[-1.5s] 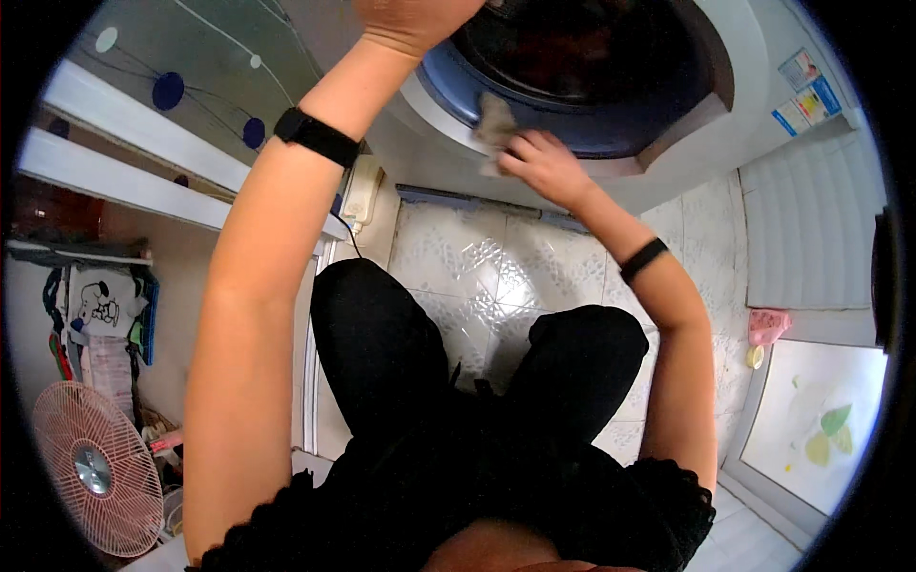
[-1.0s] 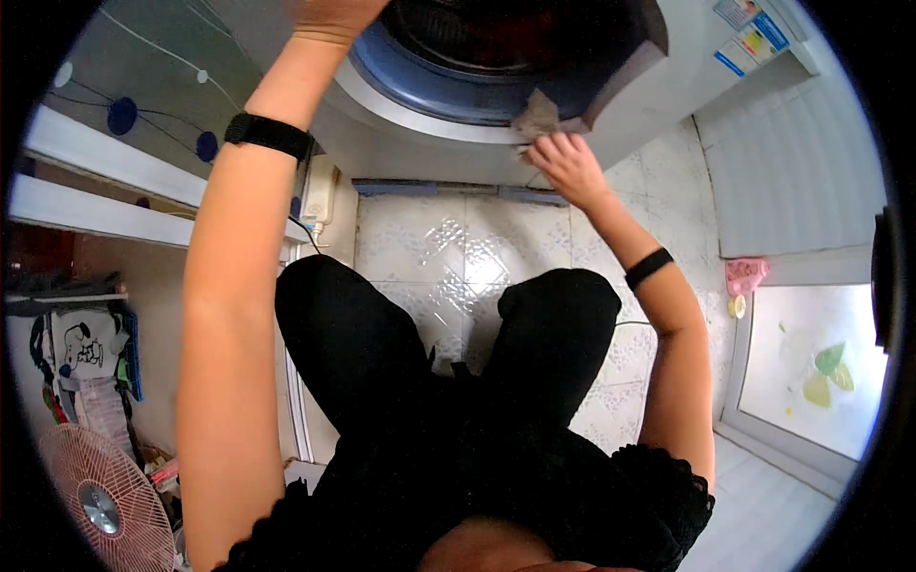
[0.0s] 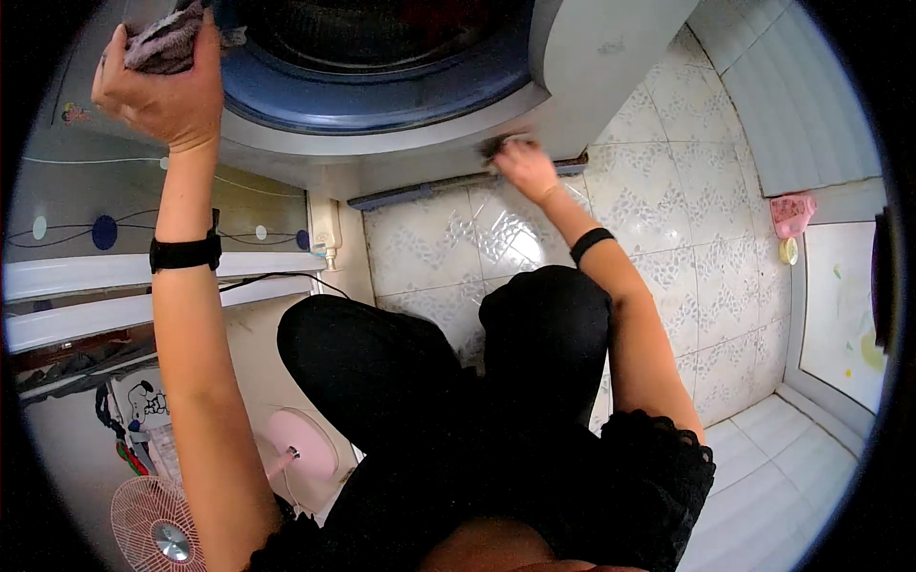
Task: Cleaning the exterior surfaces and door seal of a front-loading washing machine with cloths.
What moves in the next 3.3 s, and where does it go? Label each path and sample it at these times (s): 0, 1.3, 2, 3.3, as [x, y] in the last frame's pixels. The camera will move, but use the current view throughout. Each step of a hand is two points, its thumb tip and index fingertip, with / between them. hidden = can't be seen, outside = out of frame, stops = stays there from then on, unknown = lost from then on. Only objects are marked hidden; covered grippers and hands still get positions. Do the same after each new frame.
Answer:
beige cleaning cloth: [497, 149] [658, 33] hidden hidden
purple-gray cleaning cloth: [166, 40] [246, 82] [260, 119] [497, 141]
left hand: [217, 13]/[127, 28] [199, 41]/[139, 29] [252, 109]/[227, 115] [477, 157]/[492, 144]
right hand: [504, 162]/[500, 154] [666, 33]/[663, 11] unknown

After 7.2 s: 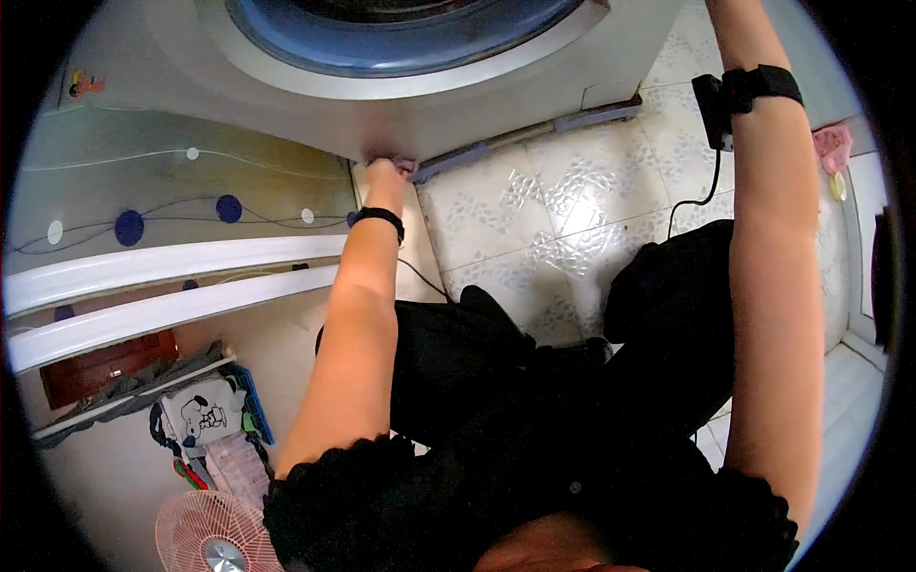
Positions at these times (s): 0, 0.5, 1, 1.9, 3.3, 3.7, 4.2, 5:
beige cleaning cloth: hidden hidden hidden hidden [581, 108] [157, 117] [220, 77] [111, 91]
purple-gray cleaning cloth: [404, 169] [583, 107] [578, 99] [622, 32] hidden hidden hidden hidden
round washing machine door: [401, 17] [401, 17] [401, 17] outside [278, 273] [265, 294] [271, 275] [271, 285]
left hand: [382, 153]/[388, 146] [585, 97]/[583, 98] [573, 96]/[558, 92] outside [290, 480]/[255, 415] [281, 468]/[262, 414] [289, 483]/[258, 417] [297, 502]/[275, 417]

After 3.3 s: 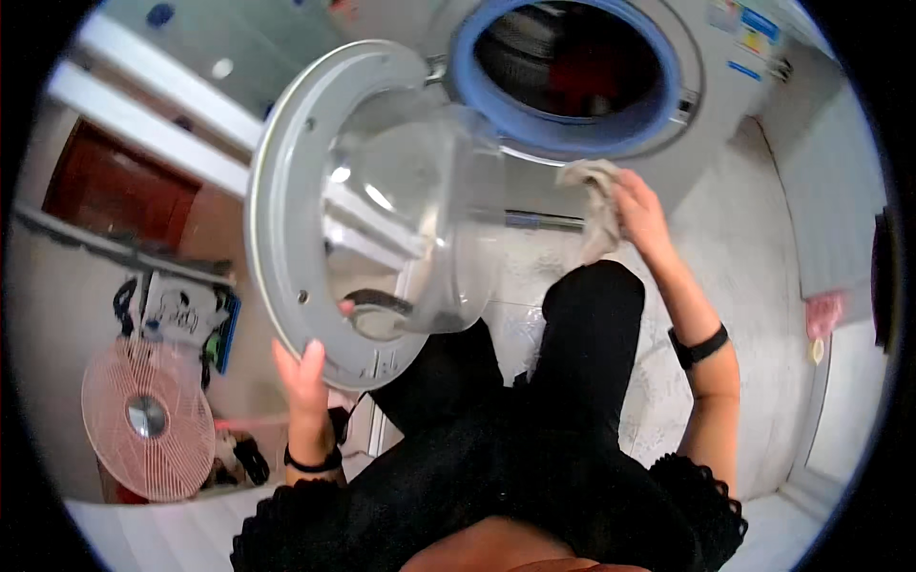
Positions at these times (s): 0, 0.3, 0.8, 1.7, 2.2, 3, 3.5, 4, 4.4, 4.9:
beige cleaning cloth: [595, 203] [465, 114] [409, 81] [354, 36] [306, 309] [418, 230] [448, 211] [435, 312] [339, 335] [450, 302]
round washing machine door: [375, 217] [363, 224] [371, 216] [379, 218] [381, 205] [357, 239] [376, 227] [373, 229] [368, 226] [367, 235]
left hand: [323, 343]/[314, 293] [316, 335]/[317, 297] [321, 346]/[312, 298] [332, 351]/[333, 299] [301, 355]/[311, 294] [312, 333]/[327, 276] [315, 341]/[317, 276] [307, 333]/[310, 271] [294, 331]/[321, 281] [299, 335]/[307, 270]
right hand: [604, 181]/[593, 165] [535, 218]/[487, 178] [421, 100]/[413, 103] [377, 71]/[375, 50] [374, 351]/[344, 338] [481, 101]/[474, 111] [483, 176]/[460, 180] [464, 281]/[448, 273] [371, 367]/[373, 342] [442, 311]/[442, 299]

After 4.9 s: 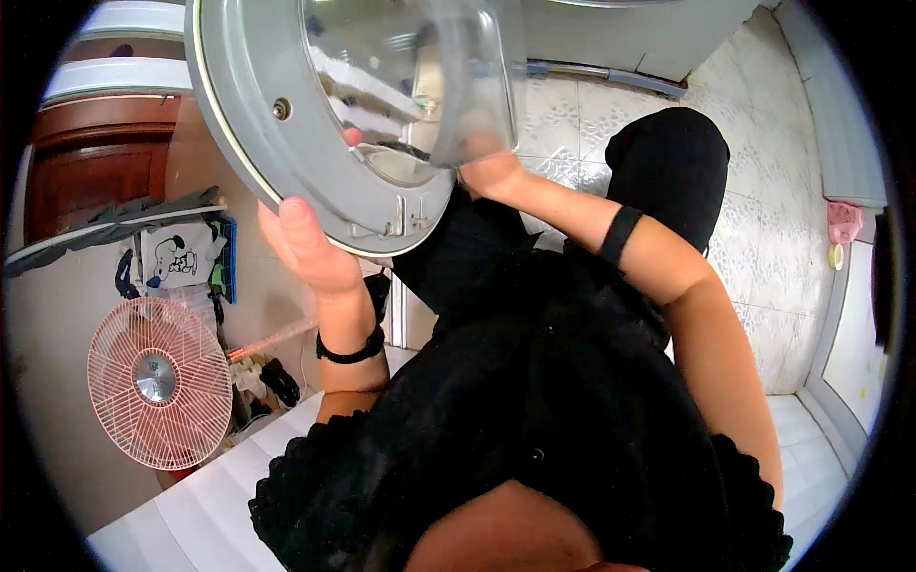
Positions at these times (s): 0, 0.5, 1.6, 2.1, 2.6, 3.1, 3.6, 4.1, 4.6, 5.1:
beige cleaning cloth: [465, 150] [437, 201] [381, 258] [501, 187] outside outside outside outside outside outside
round washing machine door: [355, 74] [328, 94] [328, 91] [335, 80] [327, 63] [339, 52] [334, 66] [327, 76] [338, 70] [349, 41]
left hand: [275, 200]/[280, 121] [240, 217]/[248, 139] [231, 216]/[249, 137] [252, 232]/[261, 150] [252, 279]/[269, 198] [258, 241]/[215, 203] [279, 288]/[248, 242] [291, 268]/[269, 224] [285, 286]/[278, 229] [293, 238]/[284, 168]
right hand: [457, 161]/[455, 149] [433, 226]/[427, 213] [417, 281]/[382, 266] [484, 159]/[463, 137] outside outside outside outside outside outside

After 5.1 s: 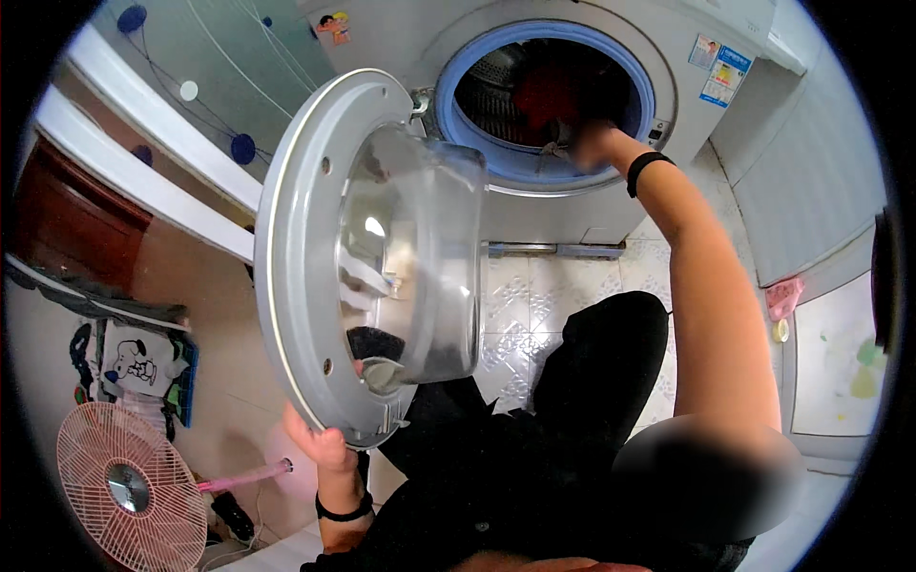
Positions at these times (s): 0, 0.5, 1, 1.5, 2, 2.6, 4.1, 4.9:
beige cleaning cloth: [558, 149] [553, 133] [603, 190] [581, 192] [559, 194] [549, 193] [538, 199] [530, 196]
round washing machine door: [365, 257] [365, 260] [364, 259] [354, 259] [344, 260] [348, 256] [322, 250] [319, 197]
left hand: [323, 427]/[298, 355] [325, 431]/[300, 357] [324, 433]/[294, 365] [325, 457]/[286, 394] [322, 462]/[285, 406] [313, 469]/[280, 414] [236, 401]/[231, 379] [494, 273]/[492, 253]
right hand: [575, 157]/[583, 146] [583, 109]/[578, 102] [581, 144]/[579, 140] [566, 150]/[570, 149] [536, 170]/[523, 153] [528, 165]/[532, 156] [515, 162]/[521, 152] [518, 164]/[519, 147]

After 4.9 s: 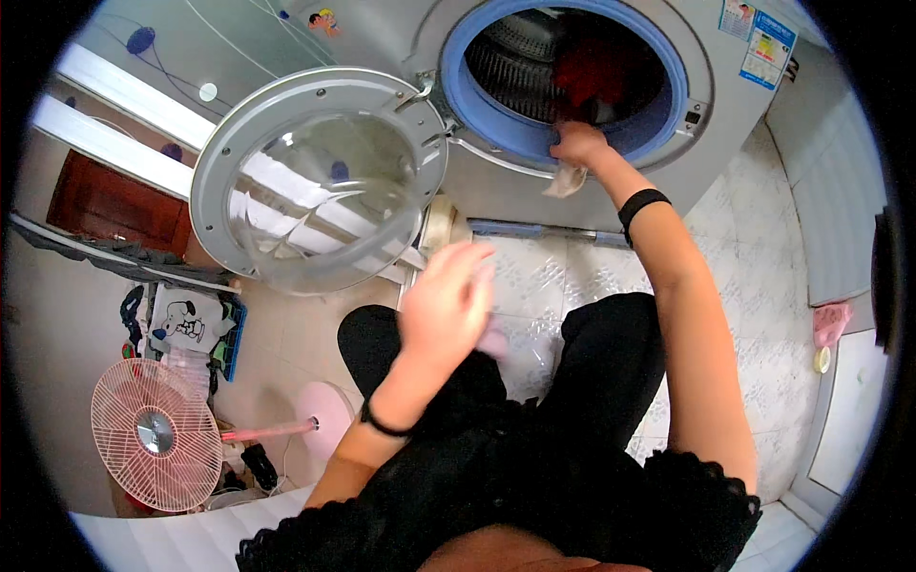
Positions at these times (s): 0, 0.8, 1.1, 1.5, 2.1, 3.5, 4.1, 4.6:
beige cleaning cloth: [567, 179] [610, 182] [605, 180] [607, 186] [611, 196] [612, 192] [611, 188] [610, 180]
purple-gray cleaning cloth: [492, 340] [511, 192] [506, 195] [519, 197] [523, 202] stops
left hand: [483, 268]/[482, 245] [551, 167]/[558, 153] [544, 171]/[555, 150] [557, 174]/[574, 150] [559, 179]/[568, 161] [562, 176]/[568, 157] [564, 176]/[569, 154] [561, 174]/[564, 150]
right hand: [553, 144]/[558, 126] [599, 146]/[597, 133] [609, 164]/[609, 161] [605, 172]/[603, 155] [578, 157]/[574, 147] [589, 157]/[590, 154] [584, 149]/[586, 148] [601, 146]/[591, 143]

